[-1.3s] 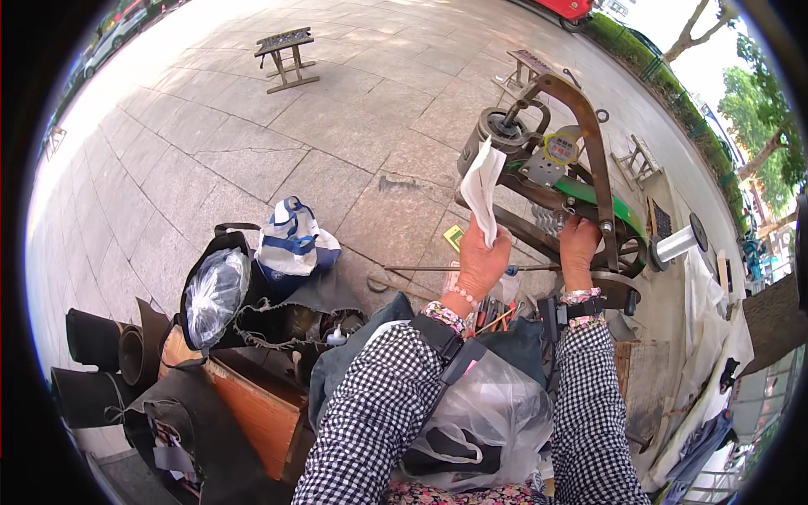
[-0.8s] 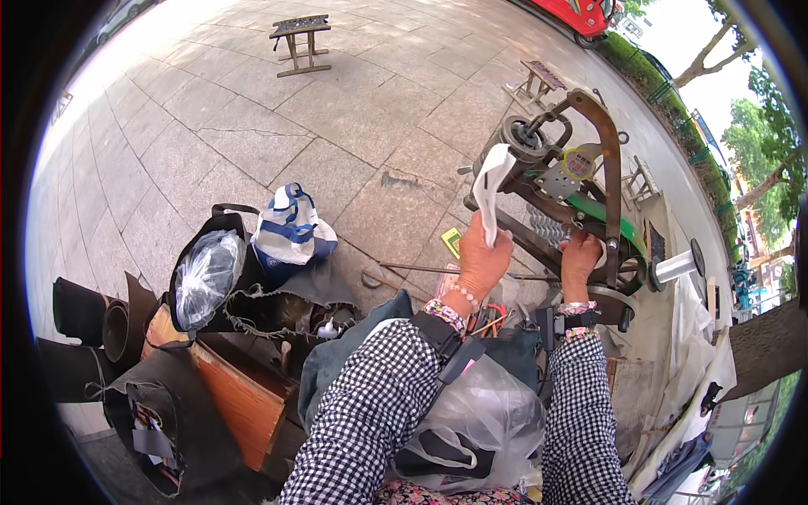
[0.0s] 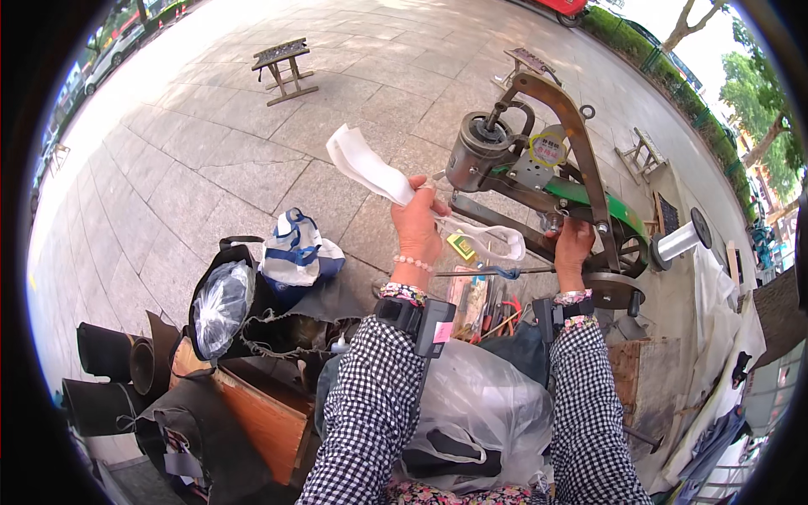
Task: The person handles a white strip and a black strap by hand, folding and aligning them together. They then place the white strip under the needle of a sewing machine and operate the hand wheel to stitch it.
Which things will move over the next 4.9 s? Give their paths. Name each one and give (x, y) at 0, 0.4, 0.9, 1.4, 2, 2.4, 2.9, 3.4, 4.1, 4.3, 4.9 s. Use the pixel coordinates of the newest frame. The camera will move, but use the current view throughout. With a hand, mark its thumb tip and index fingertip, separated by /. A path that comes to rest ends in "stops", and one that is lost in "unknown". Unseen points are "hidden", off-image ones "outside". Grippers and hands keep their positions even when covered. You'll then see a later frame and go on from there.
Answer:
white fabric strip: (410, 198) (447, 267) (485, 290) (498, 301) (469, 250) (467, 249) (470, 248) (471, 244) (483, 245) stops
left hand: (432, 187)/(422, 177) (441, 229)/(428, 232) (478, 260)/(483, 276) (496, 272)/(490, 261) (479, 246)/(461, 228) (470, 251)/(461, 245) (463, 245)/(451, 239) (465, 241)/(455, 235) (472, 241)/(459, 235) unknown
right hand: (571, 210)/(558, 222) (567, 210)/(557, 220) (555, 210)/(549, 218) (549, 212)/(544, 217) (529, 236)/(537, 231) (618, 313)/(633, 296) (625, 295)/(646, 274) (573, 302)/(573, 300) (579, 290)/(577, 299) (630, 303)/(627, 309) (606, 309)/(606, 314)

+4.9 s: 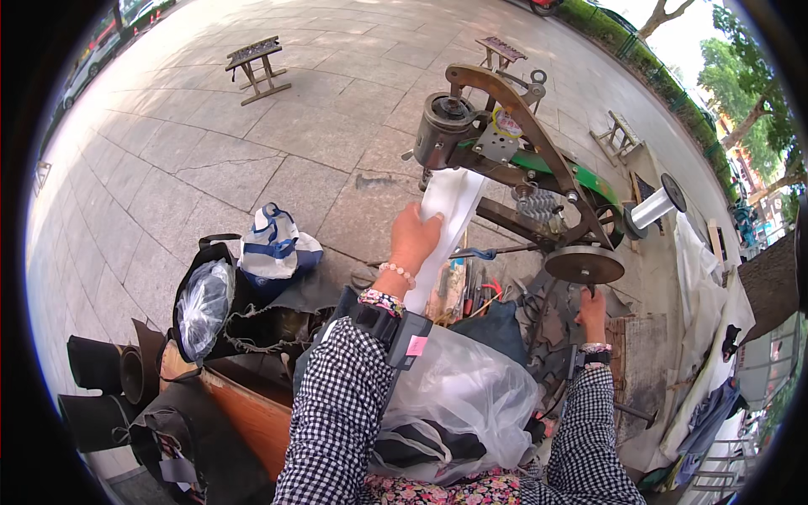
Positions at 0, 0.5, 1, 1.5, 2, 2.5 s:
white fabric strip: (446, 227) (444, 225) (444, 224) (440, 230) (436, 247) (439, 249)
left hand: (438, 216)/(426, 212) (437, 215)/(429, 211) (440, 221)/(432, 218) (439, 234)/(437, 228) (450, 242)/(448, 227) (448, 248)/(446, 237)
right hand: (582, 285)/(582, 290) (592, 282)/(590, 287) (607, 273)/(606, 279) (497, 236)/(493, 235) (469, 241)/(466, 239) (468, 249)/(463, 247)

